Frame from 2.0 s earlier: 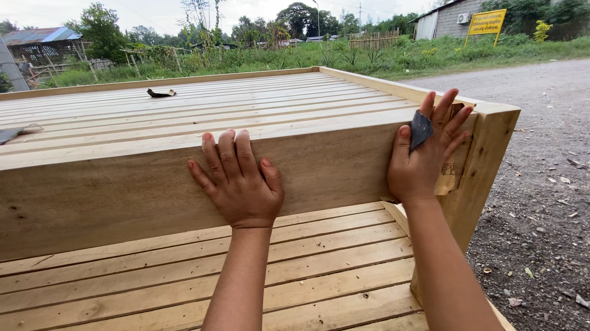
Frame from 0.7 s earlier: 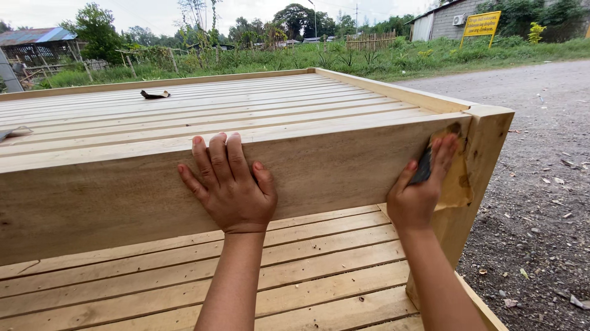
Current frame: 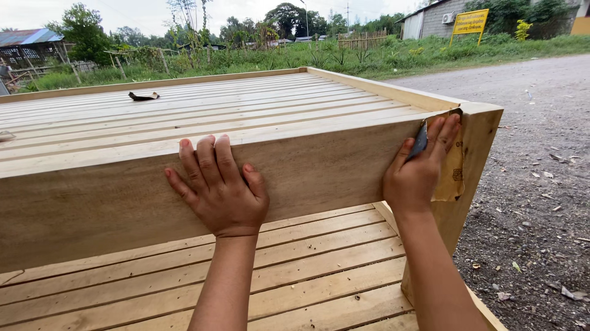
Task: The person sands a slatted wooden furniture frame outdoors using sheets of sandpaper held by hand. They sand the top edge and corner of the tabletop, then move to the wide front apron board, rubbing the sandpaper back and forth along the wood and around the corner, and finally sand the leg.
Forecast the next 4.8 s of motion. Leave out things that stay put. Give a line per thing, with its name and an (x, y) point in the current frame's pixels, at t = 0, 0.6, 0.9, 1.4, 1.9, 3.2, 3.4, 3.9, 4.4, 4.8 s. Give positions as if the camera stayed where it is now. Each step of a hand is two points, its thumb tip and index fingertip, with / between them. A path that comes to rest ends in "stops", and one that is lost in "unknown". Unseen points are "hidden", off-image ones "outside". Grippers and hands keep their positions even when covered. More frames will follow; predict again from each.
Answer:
folded sandpaper sheet, grey with tan backing: (437, 156) (424, 181) (422, 178) (412, 183) (396, 160) (395, 137) (396, 175) (441, 144) (423, 174) (420, 177)
right hand: (406, 149)/(437, 124) (396, 157)/(431, 129) (397, 153)/(425, 122) (381, 162)/(404, 127) (359, 154)/(383, 117) (356, 138)/(391, 104) (362, 158)/(396, 124) (406, 140)/(442, 108) (397, 155)/(424, 122) (393, 159)/(426, 125)

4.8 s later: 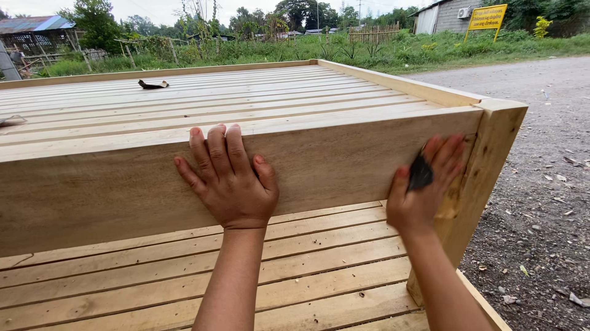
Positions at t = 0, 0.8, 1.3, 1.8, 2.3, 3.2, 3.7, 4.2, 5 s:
folded sandpaper sheet, grey with tan backing: (433, 177) (357, 182) (339, 137) (326, 139) (308, 193) (305, 146) (301, 140) (313, 188) (359, 181)
left hand: (253, 156)/(232, 127) (258, 155)/(237, 127) (262, 154)/(240, 123) (226, 162)/(194, 129) (227, 161)/(202, 128) (223, 165)/(205, 128) (222, 167)/(206, 129) (224, 165)/(207, 127) (219, 166)/(202, 129)
right hand: (406, 157)/(442, 123) (312, 165)/(322, 126) (288, 151)/(309, 108) (274, 161)/(291, 120) (258, 194)/(271, 152) (254, 166)/(253, 126) (255, 165)/(272, 122) (266, 182)/(278, 142) (316, 186)/(335, 147)

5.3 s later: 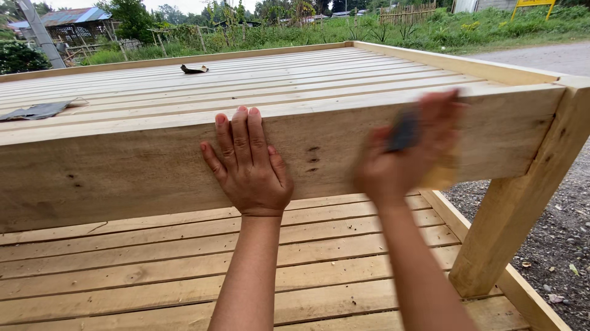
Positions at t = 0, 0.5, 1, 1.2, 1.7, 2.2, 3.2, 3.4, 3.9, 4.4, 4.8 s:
folded sandpaper sheet, grey with tan backing: (422, 143) (480, 142) (516, 134) (369, 146) (481, 145) (514, 137) (453, 125) (490, 115) (545, 164) (511, 203) (511, 216)
left hand: (266, 147)/(251, 109) (262, 149)/(247, 111) (260, 151)/(243, 112) (258, 150)/(242, 112) (261, 150)/(246, 112) (265, 151)/(250, 113) (261, 149)/(247, 112) (259, 146)/(243, 107) (440, 123)/(423, 82) (432, 126)/(415, 92) (434, 126)/(415, 91)
right hand: (387, 131)/(434, 100) (455, 112)/(505, 97) (469, 113)/(517, 89) (331, 151)/(367, 113) (445, 125)/(495, 107) (469, 112)/(524, 92) (403, 106)/(424, 86) (450, 100)/(483, 69) (496, 150)/(576, 121) (473, 170)/(503, 136) (475, 182)/(506, 150)

